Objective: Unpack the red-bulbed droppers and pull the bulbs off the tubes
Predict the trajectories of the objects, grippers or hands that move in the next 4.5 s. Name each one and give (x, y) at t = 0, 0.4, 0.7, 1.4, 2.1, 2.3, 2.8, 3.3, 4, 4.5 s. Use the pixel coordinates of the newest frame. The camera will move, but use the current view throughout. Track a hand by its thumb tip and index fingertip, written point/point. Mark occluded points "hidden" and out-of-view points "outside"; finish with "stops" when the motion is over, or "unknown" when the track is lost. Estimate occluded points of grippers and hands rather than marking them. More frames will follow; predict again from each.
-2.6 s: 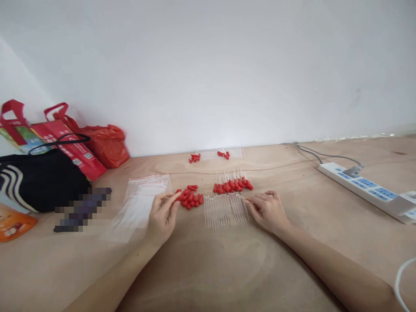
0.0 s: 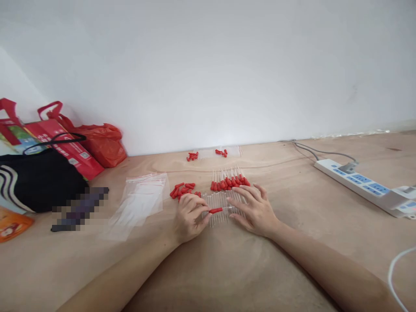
red rubber bulb: (215, 211) (220, 214) (220, 215) (200, 208) hidden hidden hidden hidden hidden hidden
clear dropper tube: (229, 208) (232, 212) (231, 216) (237, 206) (246, 200) (245, 204) hidden hidden hidden hidden
red rubber bulb: hidden hidden hidden hidden hidden (212, 186) (213, 184) (206, 186) (218, 213) (219, 218)
clear dropper tube: hidden hidden hidden hidden hidden (214, 176) (215, 175) (213, 176) (229, 213) (230, 217)
left hand: (209, 213)/(210, 212) (214, 218)/(216, 213) (220, 216)/(222, 215) (198, 208)/(202, 206) (180, 185)/(176, 182) (178, 179)/(174, 181) (223, 189)/(216, 186) (206, 191)/(205, 193) (218, 218)/(221, 209) (216, 216)/(221, 219)
right hand: (233, 213)/(229, 200) (231, 213)/(229, 211) (230, 216)/(230, 215) (241, 207)/(239, 207) (249, 199)/(245, 197) (246, 197)/(244, 197) (249, 194)/(245, 197) (247, 195)/(245, 188) (229, 216)/(228, 213) (230, 218)/(230, 218)

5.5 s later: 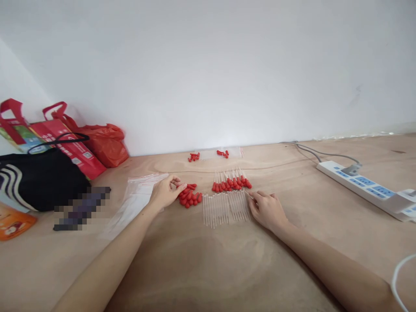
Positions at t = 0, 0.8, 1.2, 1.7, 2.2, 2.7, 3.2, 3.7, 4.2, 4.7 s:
red rubber bulb: hidden hidden (215, 180) (218, 214) (219, 217) (199, 210) hidden hidden hidden hidden
clear dropper tube: hidden hidden (221, 171) (232, 213) (230, 217) (240, 209) (255, 195) hidden hidden hidden
left hand: (184, 185)/(179, 183) (236, 183)/(227, 184) (215, 180)/(211, 184) (211, 215)/(213, 215) (218, 217)/(220, 217) (201, 211)/(206, 213) (173, 189)/(169, 186) (167, 186)/(167, 185) (233, 187)/(228, 184) (224, 181)/(222, 182)
right hand: (252, 198)/(247, 196) (255, 190)/(257, 200) (252, 193)/(250, 199) (235, 215)/(230, 207) (233, 218)/(231, 218) (242, 213)/(240, 214) (260, 198)/(258, 204) (253, 200)/(252, 208) (257, 194)/(255, 200) (257, 193)/(254, 189)

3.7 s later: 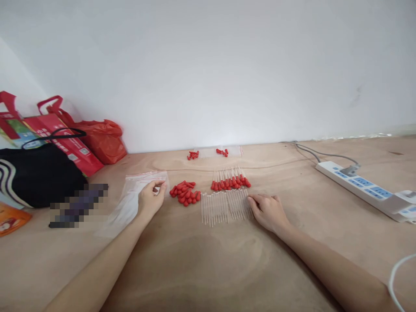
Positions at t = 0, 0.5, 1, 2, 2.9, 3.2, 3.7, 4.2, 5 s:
red rubber bulb: hidden (223, 183) (226, 176) (220, 215) (197, 196) hidden hidden hidden hidden
clear dropper tube: hidden hidden (236, 165) (230, 217) (249, 198) (254, 193) hidden hidden hidden
red rubber bulb: hidden hidden hidden hidden hidden (213, 185) (213, 185) (214, 184) (214, 206)
clear dropper tube: hidden hidden hidden hidden hidden (215, 175) (215, 175) (216, 175) (231, 199)
left hand: (166, 184)/(165, 183) (232, 186)/(226, 183) (223, 180)/(221, 181) (219, 217)/(220, 217) (192, 198)/(198, 192) (189, 182)/(186, 181) (200, 178)/(196, 179) (215, 190)/(209, 190) (209, 208)/(209, 208)
right hand: (251, 199)/(251, 207) (256, 193)/(253, 199) (256, 192)/(253, 188) (231, 218)/(230, 216) (253, 197)/(249, 198) (261, 197)/(255, 193) (254, 198)/(251, 195) (255, 195)/(252, 198) (242, 207)/(241, 192)

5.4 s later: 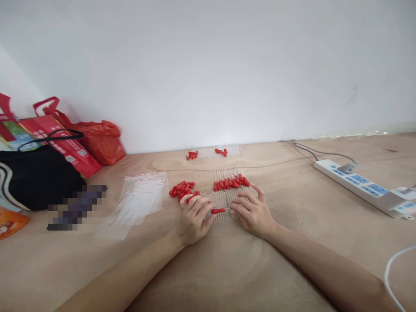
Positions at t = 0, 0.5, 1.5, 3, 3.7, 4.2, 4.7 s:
red rubber bulb: (218, 211) (218, 219) hidden hidden hidden hidden hidden
clear dropper tube: (231, 210) (229, 219) (254, 195) hidden hidden hidden hidden
red rubber bulb: hidden hidden hidden (210, 175) (220, 211) (220, 217) (183, 186)
clear dropper tube: hidden hidden hidden (217, 162) (233, 210) (230, 217) (253, 188)
left hand: (215, 213)/(216, 207) (217, 218)/(218, 220) (170, 185)/(169, 184) (209, 180)/(209, 180) (214, 215)/(219, 209) (218, 215)/(220, 217) (183, 191)/(186, 185)
right hand: (232, 210)/(229, 209) (231, 218)/(229, 220) (258, 195)/(255, 196) (256, 187)/(253, 185) (234, 212)/(229, 208) (233, 215)/(229, 216) (259, 191)/(254, 193)

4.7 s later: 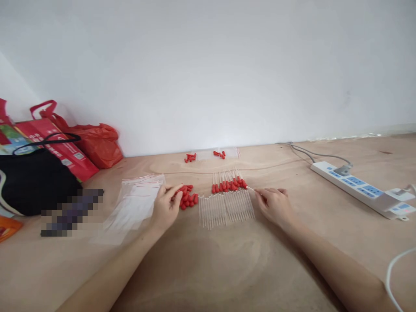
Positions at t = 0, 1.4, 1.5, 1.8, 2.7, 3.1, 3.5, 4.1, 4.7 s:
clear dropper tube: (252, 191) (254, 212) (254, 212) (254, 212) hidden hidden hidden hidden hidden
red rubber bulb: (214, 189) (214, 189) (214, 187) (211, 183) (216, 215) (217, 218) (217, 221) (175, 186) hidden
clear dropper tube: (214, 178) (214, 178) (214, 177) (214, 175) (228, 215) (228, 218) (228, 220) (235, 204) (249, 203)
left hand: (181, 194)/(184, 188) (218, 195)/(211, 190) (220, 194)/(212, 191) (211, 186)/(207, 192) (217, 220)/(219, 209) (217, 218)/(218, 219) (213, 218)/(216, 222) (172, 192)/(175, 185) (170, 188)/(169, 186)
right hand: (257, 194)/(252, 195) (258, 193)/(257, 200) (259, 193)/(257, 199) (257, 193)/(254, 193) (230, 216)/(225, 212) (230, 217)/(229, 217) (231, 219)/(230, 219) (242, 206)/(237, 203) (252, 198)/(247, 198)

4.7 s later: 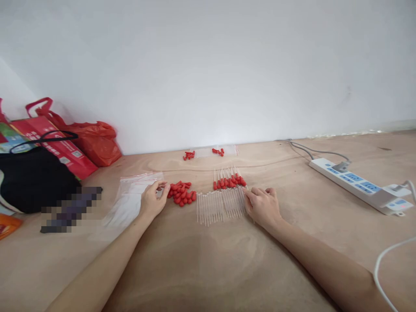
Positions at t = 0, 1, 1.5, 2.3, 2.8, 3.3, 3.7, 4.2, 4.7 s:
red rubber bulb: (215, 185) (215, 185) (214, 183) (207, 190) (214, 216) (212, 225) (187, 185) hidden hidden
clear dropper tube: (215, 175) (215, 175) (215, 174) (224, 184) (225, 216) (222, 225) (246, 192) (255, 199) hidden
left hand: (168, 186)/(167, 184) (264, 224)/(250, 200) (220, 179)/(215, 181) (208, 192)/(207, 193) (216, 218)/(217, 212) (209, 224)/(212, 228) (185, 187)/(186, 187) (194, 183)/(193, 185) (202, 178)/(200, 180)
right hand: (249, 195)/(244, 195) (254, 190)/(248, 186) (254, 192)/(250, 187) (250, 192)/(251, 179) (226, 217)/(222, 215) (229, 223)/(227, 223) (248, 193)/(243, 193) (258, 192)/(255, 195) (255, 195)/(252, 196)

